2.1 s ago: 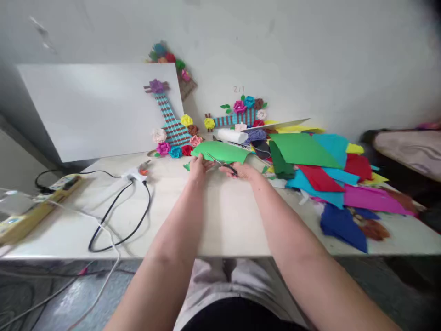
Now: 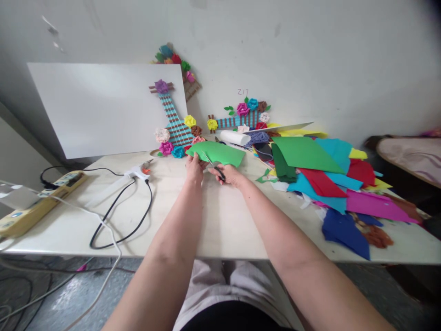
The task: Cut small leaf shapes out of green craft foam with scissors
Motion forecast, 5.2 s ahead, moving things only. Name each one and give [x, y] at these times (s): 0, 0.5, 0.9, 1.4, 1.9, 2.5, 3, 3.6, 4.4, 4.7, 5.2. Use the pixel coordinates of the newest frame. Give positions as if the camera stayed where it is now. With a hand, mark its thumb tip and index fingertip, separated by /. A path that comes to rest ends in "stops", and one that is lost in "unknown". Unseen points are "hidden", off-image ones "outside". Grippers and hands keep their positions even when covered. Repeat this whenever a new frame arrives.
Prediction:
green craft foam sheet: [217, 153] [221, 152] [224, 152] [221, 151] [220, 148] stops
black-handled scissors: [218, 170] [217, 171] [220, 171] [220, 169] [225, 169] stops
left hand: [197, 150]/[198, 151] [204, 150]/[203, 153] [207, 151]/[207, 153] [206, 151]/[205, 152] [207, 151]/[206, 152] [208, 154]/[207, 154] [210, 154]/[208, 154] [215, 159]/[211, 163] [216, 162]/[212, 164] [216, 162]/[212, 164] [215, 158]/[211, 163]
right hand: [207, 170]/[214, 174] [203, 172]/[215, 176] [205, 172]/[216, 177] [206, 170]/[216, 161] [216, 164]/[223, 170] [223, 165]/[223, 174] [223, 165]/[223, 173] [217, 166]/[220, 172] [220, 165]/[223, 171] [221, 168]/[228, 172] [220, 165]/[222, 172]

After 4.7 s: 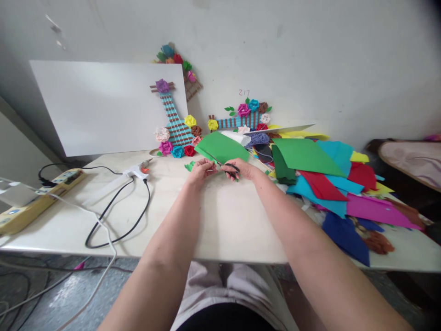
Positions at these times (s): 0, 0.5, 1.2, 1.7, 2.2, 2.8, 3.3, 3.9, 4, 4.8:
left hand: [215, 163]/[211, 164] [214, 159]/[210, 164] [217, 161]/[213, 165] [216, 163]/[212, 166] [215, 162]/[211, 165] [208, 155]/[203, 162] [209, 156]/[203, 162] [207, 156]/[202, 163] [206, 155]/[201, 161] [204, 154]/[200, 159]

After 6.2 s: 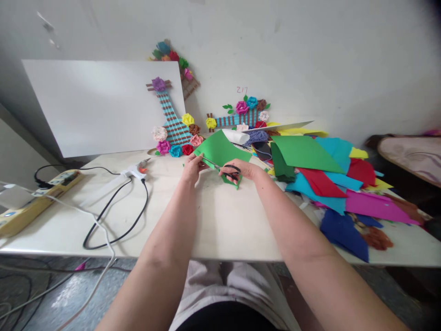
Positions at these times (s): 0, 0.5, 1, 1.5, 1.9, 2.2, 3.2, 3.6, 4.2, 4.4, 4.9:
black-handled scissors: [227, 170] [227, 169] [226, 170] [226, 170] [224, 168] [224, 167] [222, 162] stops
left hand: [205, 154]/[202, 156] [204, 154]/[201, 156] [200, 150]/[201, 155] [199, 151]/[202, 154] [200, 152]/[202, 158] [212, 159]/[208, 161] [210, 154]/[200, 148] [212, 155]/[198, 143] [212, 158]/[203, 144] [213, 159]/[203, 145] [213, 162]/[206, 146]
right hand: [218, 171]/[221, 176] [219, 172]/[224, 176] [220, 172]/[224, 176] [221, 174]/[224, 177] [217, 172]/[223, 174] [213, 170]/[221, 172] [213, 164]/[221, 167] [216, 164]/[222, 169] stops

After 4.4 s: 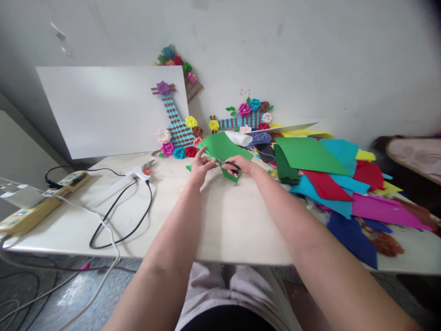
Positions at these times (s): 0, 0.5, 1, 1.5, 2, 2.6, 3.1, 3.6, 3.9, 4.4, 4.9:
left hand: [216, 161]/[206, 146] [216, 164]/[209, 148] [217, 165]/[211, 149] [217, 166]/[207, 148] [217, 168]/[208, 150] [217, 168]/[208, 149] [207, 163]/[201, 154] [210, 160]/[207, 163] [204, 157]/[200, 162] [203, 160]/[203, 162] [204, 159]/[204, 161]
right hand: [221, 167]/[226, 171] [222, 168]/[228, 172] [222, 169]/[228, 172] [221, 170]/[228, 173] [223, 172]/[228, 174] [223, 173]/[229, 175] [223, 172]/[226, 174] [221, 173]/[224, 174] [222, 177]/[226, 178] stops

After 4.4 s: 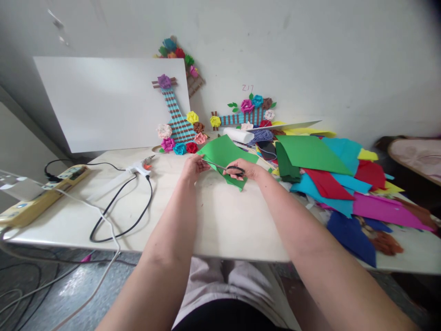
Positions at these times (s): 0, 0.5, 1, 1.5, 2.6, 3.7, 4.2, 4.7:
black-handled scissors: [229, 170] [229, 169] [230, 169] [230, 170] [230, 170] [230, 170] [237, 157] [232, 165]
right hand: [225, 174]/[226, 176] [225, 174]/[226, 176] [225, 173]/[226, 176] [225, 173]/[226, 176] [224, 174]/[228, 176] [225, 176]/[230, 178] [232, 161]/[235, 163] [229, 170]/[234, 170]

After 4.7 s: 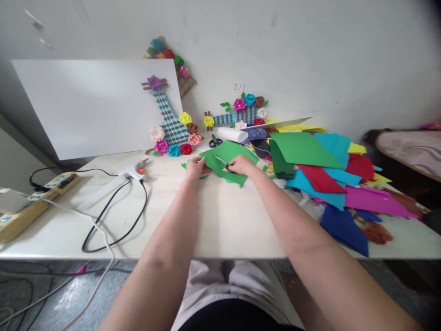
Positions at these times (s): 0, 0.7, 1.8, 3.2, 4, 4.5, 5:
small green foam leaf: hidden hidden [205, 167] [214, 162] [216, 158] [221, 161] [219, 161]
left hand: [205, 158]/[204, 160] [204, 158]/[201, 163] [206, 156]/[206, 160] [215, 161]/[212, 164] [216, 155]/[211, 162] [223, 162]/[218, 166] [223, 164]/[217, 167]
right hand: [224, 170]/[230, 170] [221, 165]/[221, 165] [212, 167]/[211, 170] [217, 159]/[219, 166] [218, 155]/[221, 161] stops

